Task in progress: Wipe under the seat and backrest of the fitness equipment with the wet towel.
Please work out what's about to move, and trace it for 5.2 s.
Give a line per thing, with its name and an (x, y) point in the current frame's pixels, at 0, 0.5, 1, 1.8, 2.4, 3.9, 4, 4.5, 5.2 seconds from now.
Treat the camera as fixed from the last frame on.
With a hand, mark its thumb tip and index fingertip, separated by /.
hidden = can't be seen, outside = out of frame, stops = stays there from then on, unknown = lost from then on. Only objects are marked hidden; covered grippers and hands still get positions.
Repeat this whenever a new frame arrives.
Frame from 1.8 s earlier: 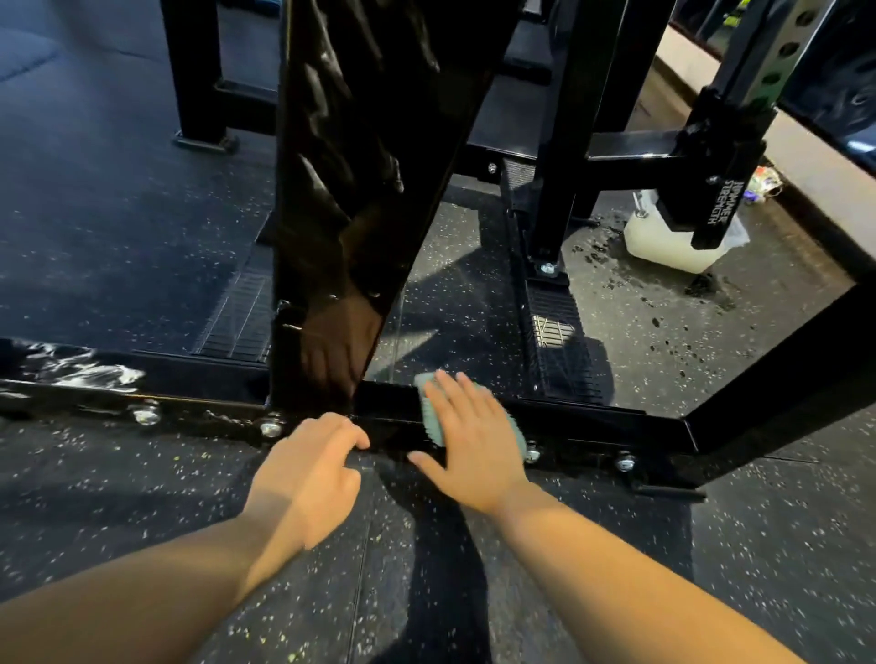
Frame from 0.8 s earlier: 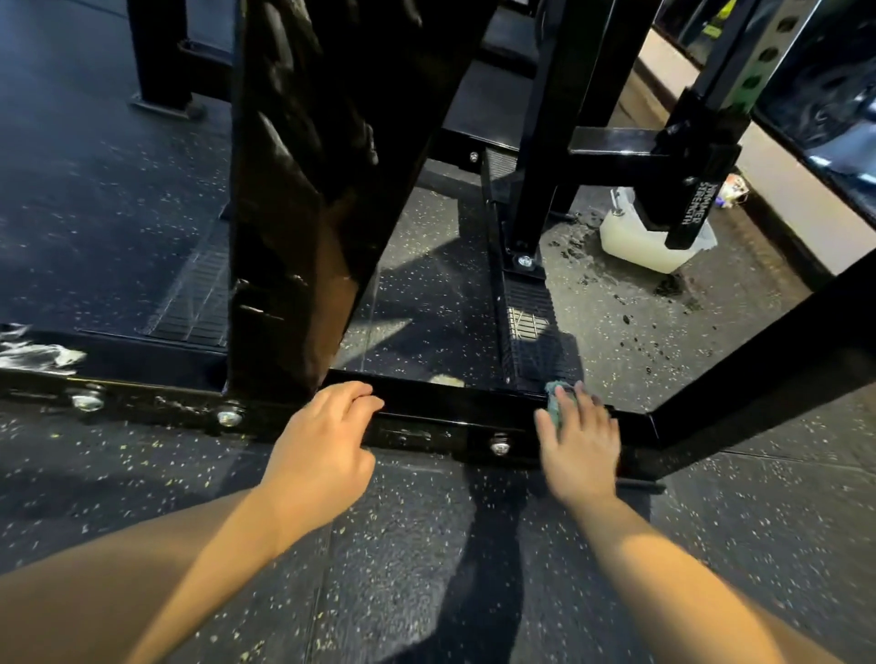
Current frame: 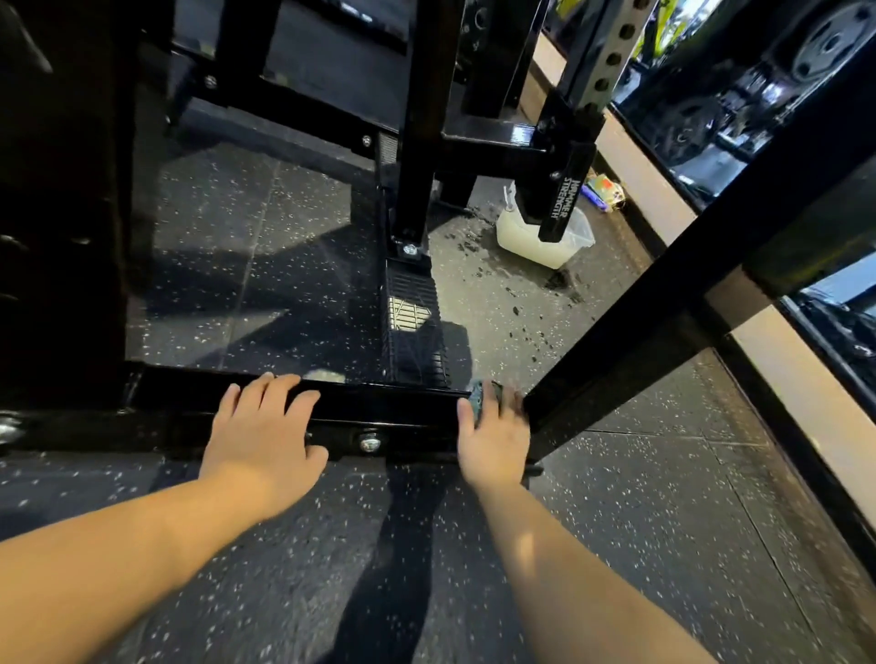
teal-green towel: (485, 403) (467, 399) (288, 422) (279, 415) (326, 408) (272, 412) (204, 408) (329, 413) (300, 414)
left hand: (325, 425)/(320, 368) (268, 443)/(278, 382) (182, 458)/(203, 382) (178, 456)/(203, 383) (178, 459)/(200, 380) (126, 520)/(131, 464) (126, 515)/(131, 459) (155, 464)/(164, 414) (166, 474)/(166, 430)
right hand: (463, 396)/(486, 378) (452, 411)/(458, 389) (296, 444)/(278, 403) (287, 475)/(262, 362) (333, 466)/(313, 371) (262, 449)/(270, 356) (202, 441)/(204, 350) (318, 454)/(332, 367) (285, 451)/(303, 359)

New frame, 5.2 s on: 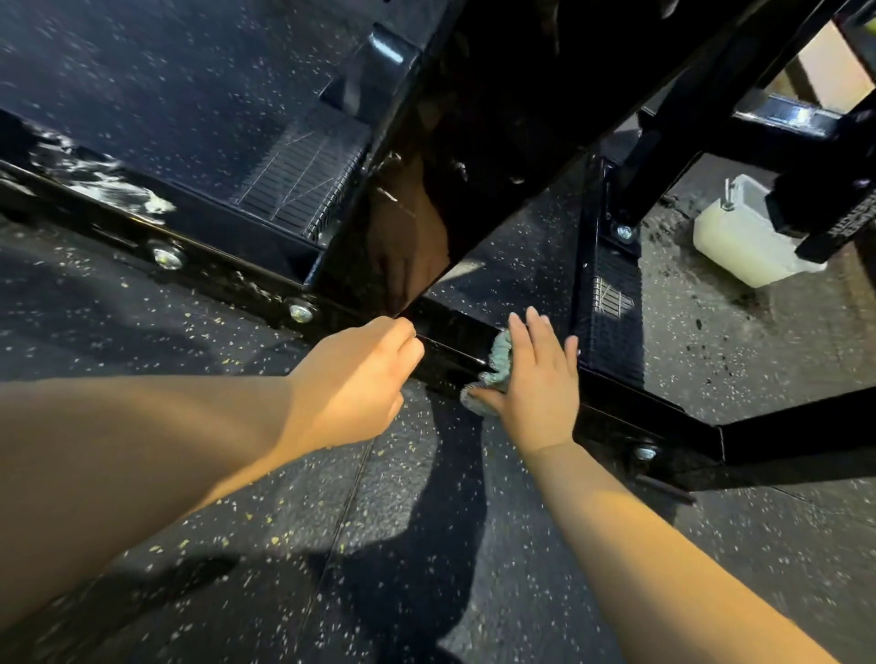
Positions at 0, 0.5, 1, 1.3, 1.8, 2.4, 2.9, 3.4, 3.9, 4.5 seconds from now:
teal-green towel: (498, 370) (533, 385) (554, 395) (418, 336) (526, 380) (552, 398) (601, 415) (634, 426) (645, 432) (684, 489)
left hand: (409, 388)/(413, 351) (398, 392)/(397, 358) (401, 387)/(409, 355) (331, 388)/(343, 380) (349, 375)/(372, 360) (446, 413)/(462, 401) (498, 430)/(530, 349) (505, 447)/(537, 356) (507, 445)/(531, 354) (559, 429)/(574, 358)
right hand: (474, 398)/(516, 320) (516, 423)/(544, 342) (543, 436)/(564, 353) (404, 367)/(441, 285) (511, 410)/(550, 339) (552, 414)/(566, 343) (574, 457)/(608, 374) (607, 439)/(651, 371) (620, 440)/(670, 378) (692, 504)/(692, 469)

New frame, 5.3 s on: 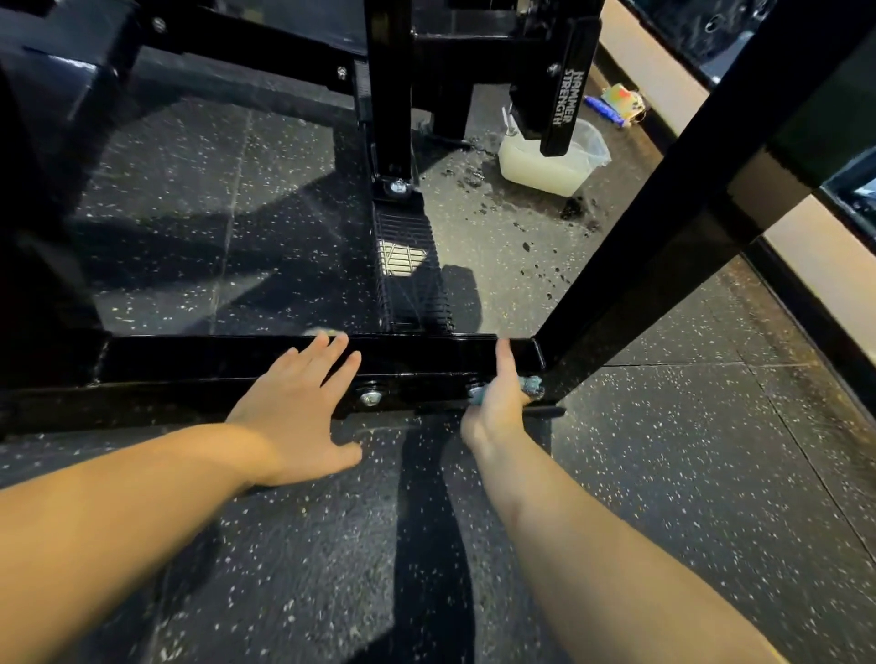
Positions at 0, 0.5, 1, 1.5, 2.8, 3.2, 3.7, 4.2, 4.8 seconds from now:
teal-green towel: (517, 389) (488, 360) (331, 329) (255, 354) outside hidden hidden hidden hidden
left hand: (372, 435)/(361, 336) (371, 426)/(364, 342) (161, 431)/(197, 414) outside unknown
right hand: (504, 332)/(507, 373) (463, 357)/(498, 348) (317, 341)/(336, 324) (246, 352)/(258, 360) unknown

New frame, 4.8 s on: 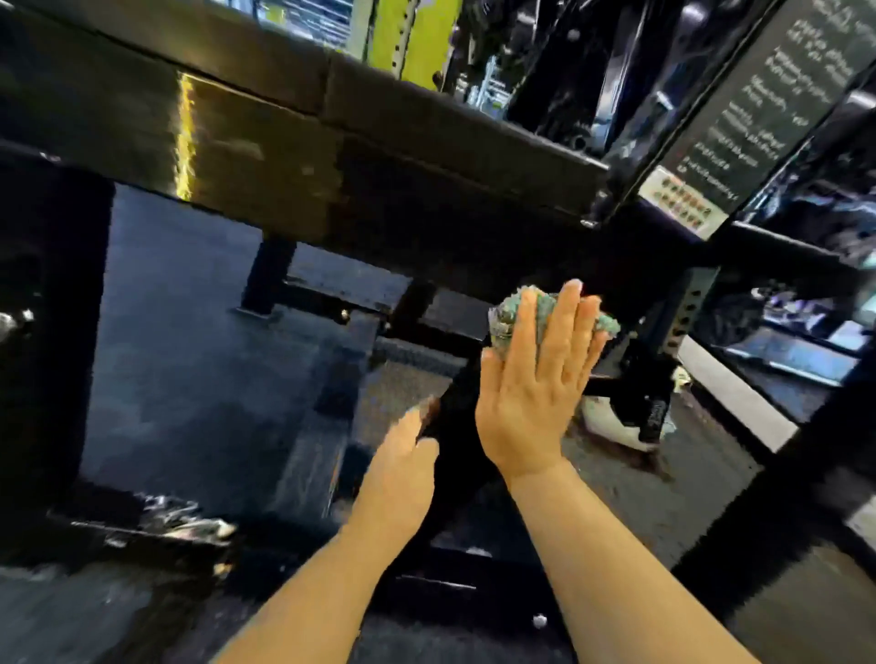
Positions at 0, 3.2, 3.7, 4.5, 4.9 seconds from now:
teal-green towel: (547, 323) hidden hidden (476, 438) (516, 363)
left hand: (434, 432)/(431, 394) (348, 494)/(372, 486) (352, 505)/(379, 493) (377, 473)/(406, 447) (414, 439)/(447, 409)

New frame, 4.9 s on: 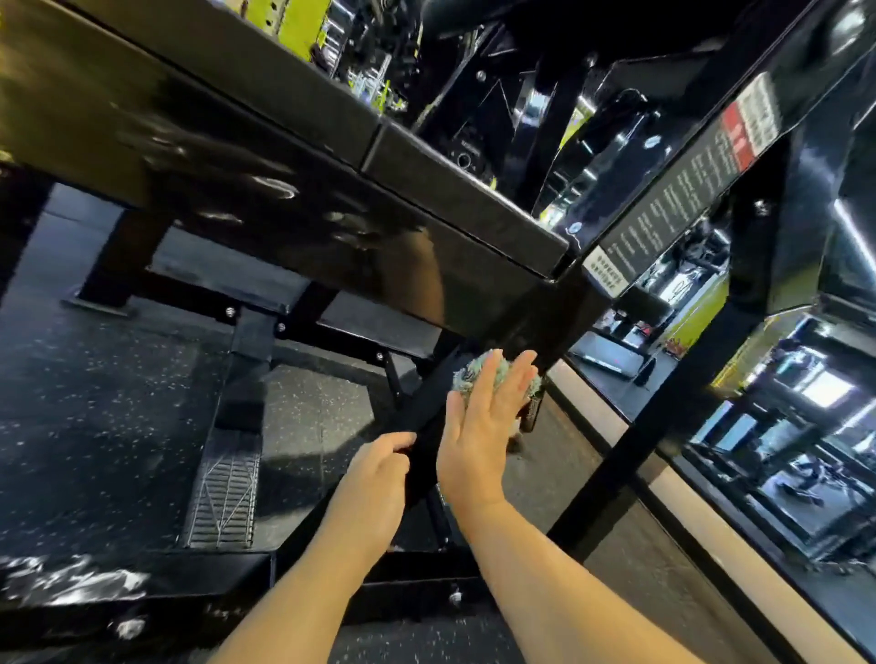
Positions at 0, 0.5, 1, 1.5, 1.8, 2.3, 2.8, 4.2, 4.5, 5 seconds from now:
teal-green towel: (494, 382) (648, 231) (777, 55) outside outside outside (753, 9) (494, 205) (422, 170) (269, 95)
left hand: (399, 451)/(421, 420) (623, 163)/(623, 142) (732, 14)/(759, 67) outside/(753, 60) outside/(702, 62) (700, 10)/(692, 80) (523, 189)/(482, 199) outside outside outside
right hand: (454, 391)/(502, 348) (604, 250)/(636, 190) (736, 78)/(775, 0) outside outside outside (705, 64)/(689, 82) (503, 168)/(475, 155) (274, 55)/(244, 33) (303, 60)/(277, 52)

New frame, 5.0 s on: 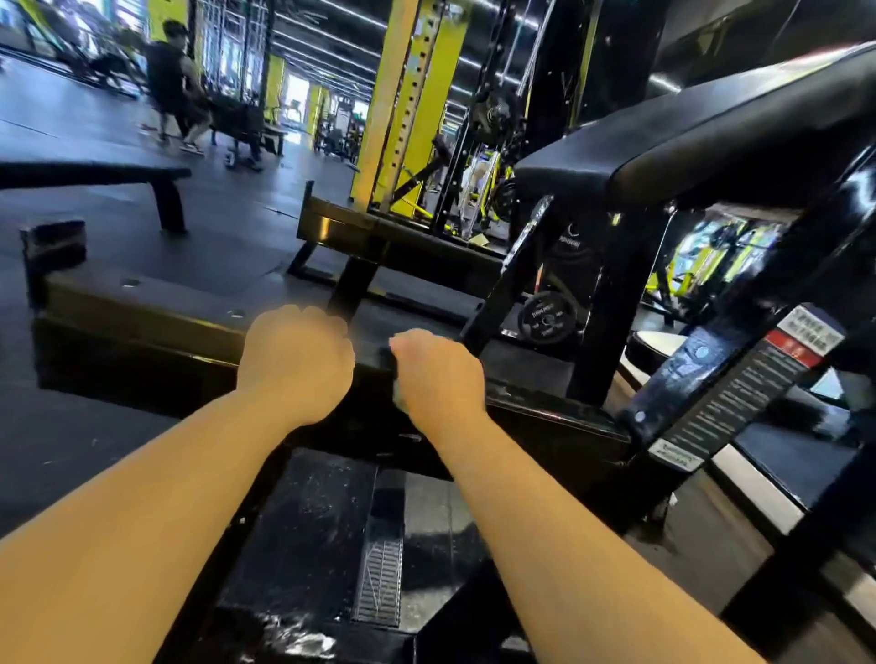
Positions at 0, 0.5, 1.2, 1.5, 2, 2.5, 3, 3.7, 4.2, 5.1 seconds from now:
teal-green towel: (400, 389) (394, 386) (384, 383) (460, 400) (515, 415) (424, 396) (236, 349) (371, 385) (344, 383) hidden
left hand: (343, 326)/(336, 333) (343, 326)/(336, 334) (341, 325)/(342, 318) (341, 324)/(344, 318) (336, 325)/(339, 323) (121, 289)/(128, 283) (127, 291)/(129, 258) (253, 300)/(248, 263) (251, 305)/(255, 280) (313, 275)/(304, 272)
right hand: (417, 363)/(403, 360) (446, 359)/(427, 350) (378, 367)/(385, 349) (463, 373)/(451, 363) (512, 387)/(495, 369) (412, 363)/(402, 339) (235, 321)/(235, 307) (362, 360)/(363, 347) (334, 347)/(320, 349) (303, 327)/(294, 324)

